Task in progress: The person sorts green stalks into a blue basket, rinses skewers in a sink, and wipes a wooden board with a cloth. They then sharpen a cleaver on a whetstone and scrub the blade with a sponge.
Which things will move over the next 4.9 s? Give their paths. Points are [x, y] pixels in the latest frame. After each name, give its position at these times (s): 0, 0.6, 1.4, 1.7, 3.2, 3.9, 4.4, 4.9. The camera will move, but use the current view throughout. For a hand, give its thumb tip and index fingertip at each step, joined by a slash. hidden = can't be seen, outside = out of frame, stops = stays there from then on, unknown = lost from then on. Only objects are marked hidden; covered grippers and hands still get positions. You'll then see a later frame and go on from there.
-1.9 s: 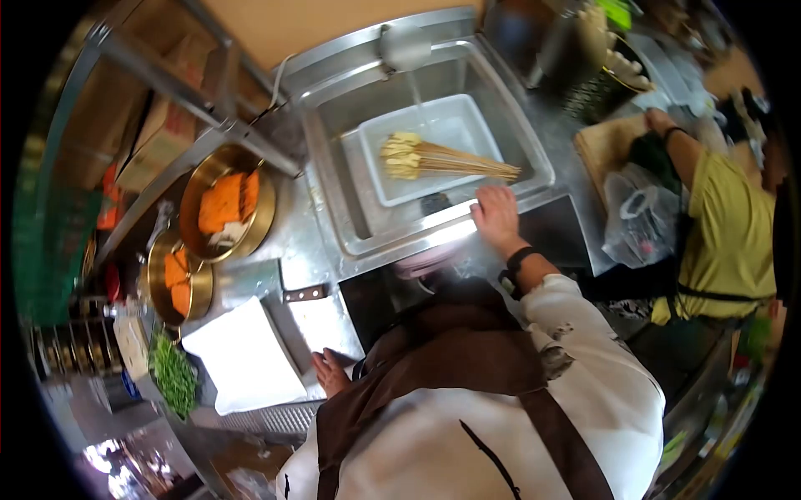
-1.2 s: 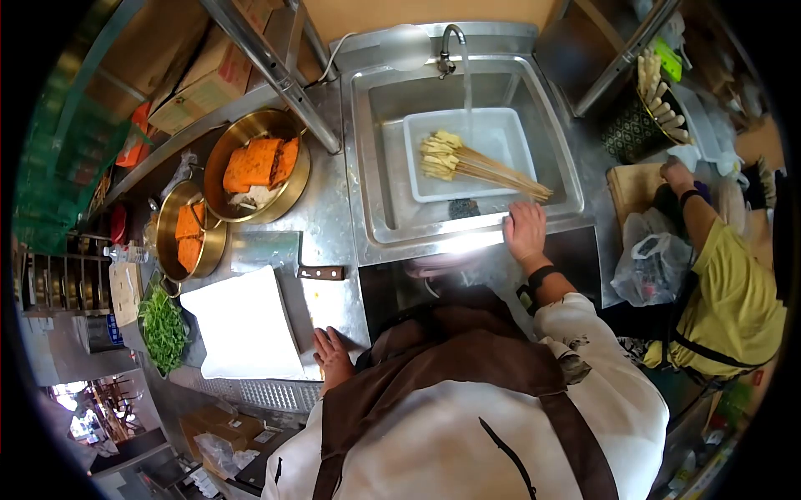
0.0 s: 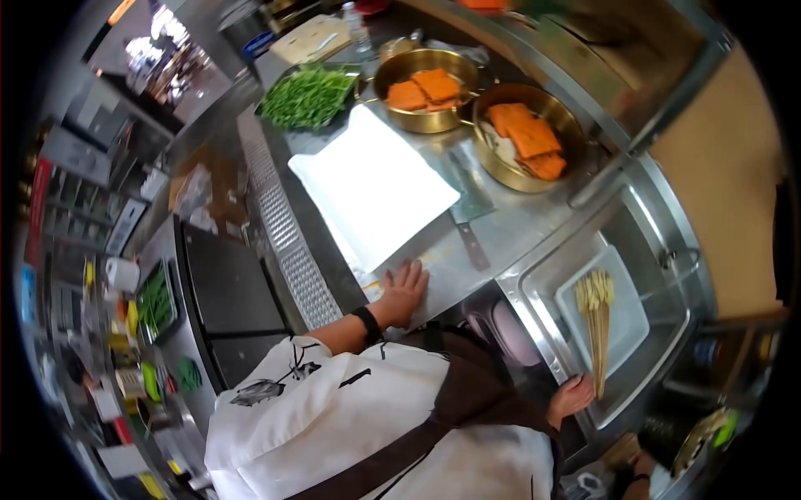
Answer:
right hand: [579, 374]/[588, 371] [579, 375]/[588, 372] [579, 375]/[587, 371] [579, 374]/[587, 371] [471, 279]/[475, 256] [257, 250]/[259, 237] [231, 174]/[233, 167] [217, 139]/[222, 130]

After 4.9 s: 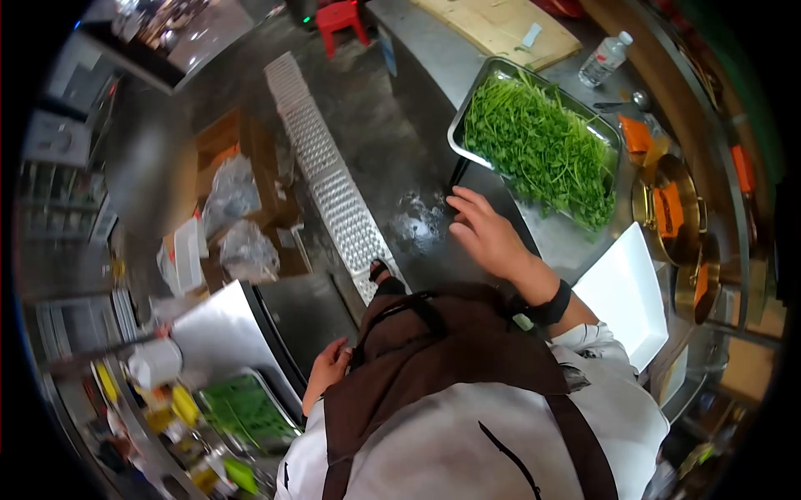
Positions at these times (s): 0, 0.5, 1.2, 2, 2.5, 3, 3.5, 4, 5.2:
wooden cutting board: [503, 25] [503, 25] [503, 25] [503, 25] [503, 25] [488, 22] outside outside outside
flat white strip: [531, 35] [531, 35] [531, 35] [541, 43] [534, 55] [577, 86] [573, 100] stops
yellow ginger slice: hidden outside hidden hidden [573, 71] [579, 94] stops
left hand: [347, 348]/[344, 337] [268, 189]/[270, 183] [301, 80]/[303, 81] outside outside outside outside outside outside
right hand: [455, 228]/[455, 199] [477, 90]/[489, 84] outside [529, 21]/[533, 22] [543, 40]/[549, 41] [540, 56]/[552, 62] [545, 43]/[546, 67] [502, 11]/[489, 30] outside

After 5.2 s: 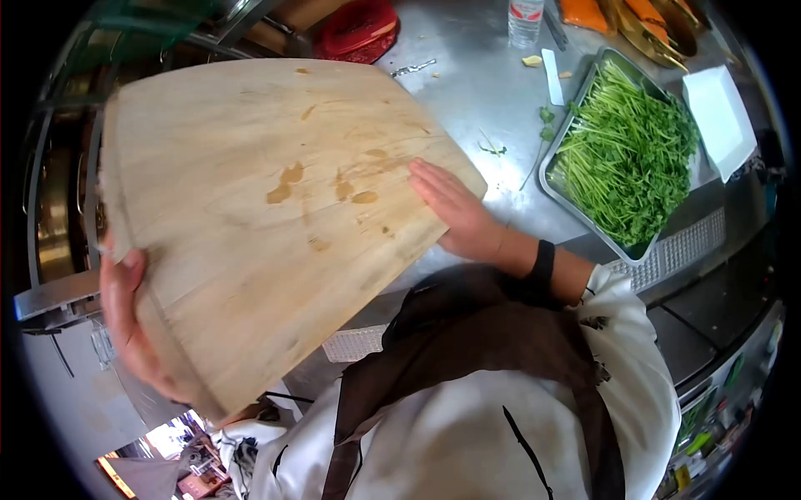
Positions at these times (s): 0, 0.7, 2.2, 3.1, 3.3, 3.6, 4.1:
wooden cutting board: [282, 212] [295, 203] [647, 394] [727, 364] [738, 343] [755, 332] [752, 337]
left hand: [120, 269]/[121, 234] [147, 247]/[163, 236] outside/[537, 491] unknown
right hand: [430, 215]/[413, 177] [435, 217]/[409, 177] [636, 434]/[649, 440] [687, 397]/[709, 390] [694, 388]/[715, 382] [712, 382]/[729, 377] [713, 388]/[730, 381]

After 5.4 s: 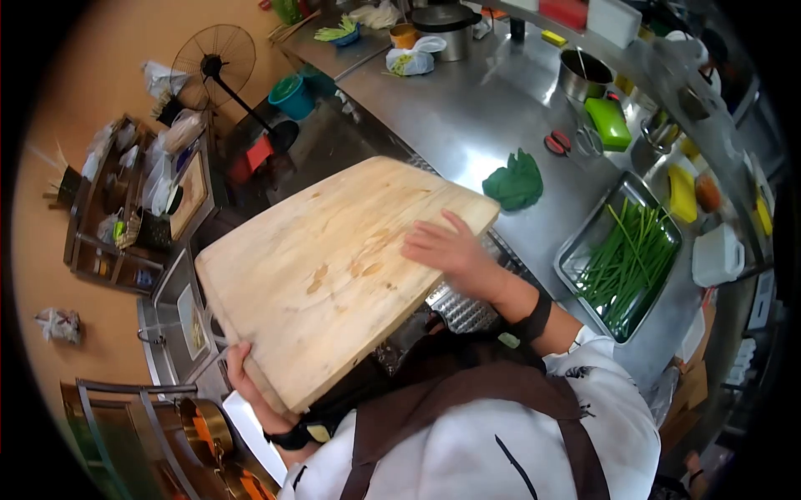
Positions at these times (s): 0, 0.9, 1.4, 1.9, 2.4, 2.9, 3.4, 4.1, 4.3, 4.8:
wooden cutting board: [340, 272] [389, 149] [409, 117] [411, 113] [411, 113] [414, 117] [411, 117] [414, 121] [410, 121] [408, 119]
green cloth: [514, 182] [514, 182] [445, 166] [362, 76] [494, 122] [374, 59] [442, 85] [465, 114] [413, 110] [455, 141]
left hand: [241, 343]/[249, 336] [304, 152]/[317, 154] [341, 96]/[346, 112] [347, 109]/[348, 117] [347, 109]/[345, 120] [344, 104]/[337, 114] stops
right hand: [442, 259]/[409, 248] [478, 218]/[499, 193] [473, 180]/[488, 170] [352, 113]/[352, 96] [495, 149]/[506, 144] [370, 90]/[371, 76] [452, 96]/[460, 88] [461, 114]/[471, 114] [395, 125]/[404, 123] [453, 155]/[461, 156]

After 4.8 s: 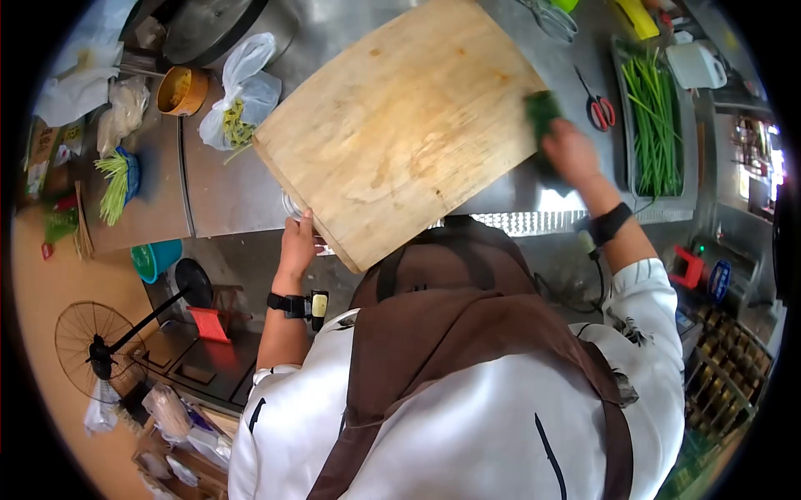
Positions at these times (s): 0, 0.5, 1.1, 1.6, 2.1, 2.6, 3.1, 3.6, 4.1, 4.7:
wooden cutting board: [400, 131] [414, 121] [393, 134] [396, 139] [396, 135] [406, 127] [407, 123] [406, 135] [398, 136] [394, 142]
green cloth: [544, 121] [380, 161] [517, 72] [375, 188] [487, 106] [432, 75] [562, 105] stops
red-handled scissors: [597, 107] [597, 107] [597, 107] [597, 107] [597, 107] [597, 107] [597, 107] [605, 127] [470, 207] [464, 204]
right hand: [544, 136]/[550, 128] [382, 192]/[357, 188] [512, 83]/[514, 64] [385, 245]/[378, 229] [477, 153]/[484, 143] [414, 54]/[418, 47] [578, 91]/[582, 87] [598, 132]/[608, 131] [491, 212]/[483, 191] [476, 225]/[468, 204]

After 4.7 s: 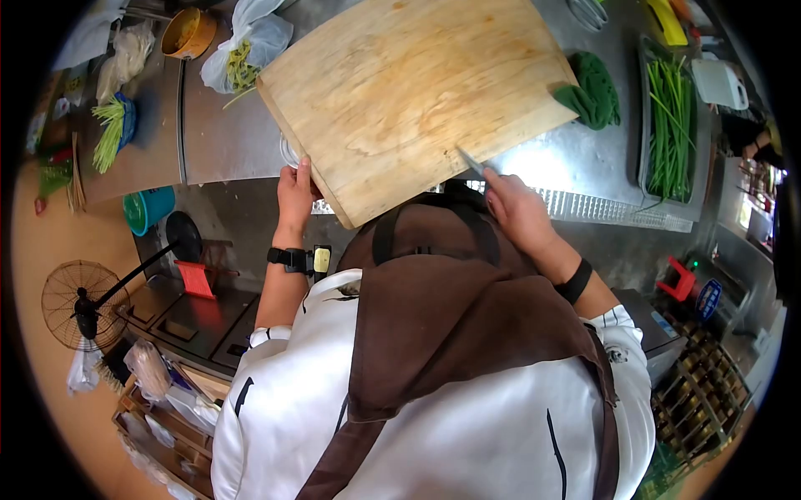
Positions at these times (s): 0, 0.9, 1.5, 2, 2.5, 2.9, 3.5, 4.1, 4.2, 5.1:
wooden cutting board: [411, 97] [413, 100] [417, 92] [418, 83] stops
red-handled scissors: [479, 171] [472, 182] [542, 116] [495, 54] [495, 51] [498, 52] [514, 49] [498, 52] [508, 48] hidden
right hand: [490, 195]/[484, 171] [488, 199]/[482, 178] [544, 129]/[545, 107] [505, 61]/[501, 54] [506, 56]/[505, 48] [503, 59]/[503, 49] [512, 59]/[512, 53] [506, 62]/[504, 48] [513, 58]/[512, 46] [609, 83]/[618, 74]

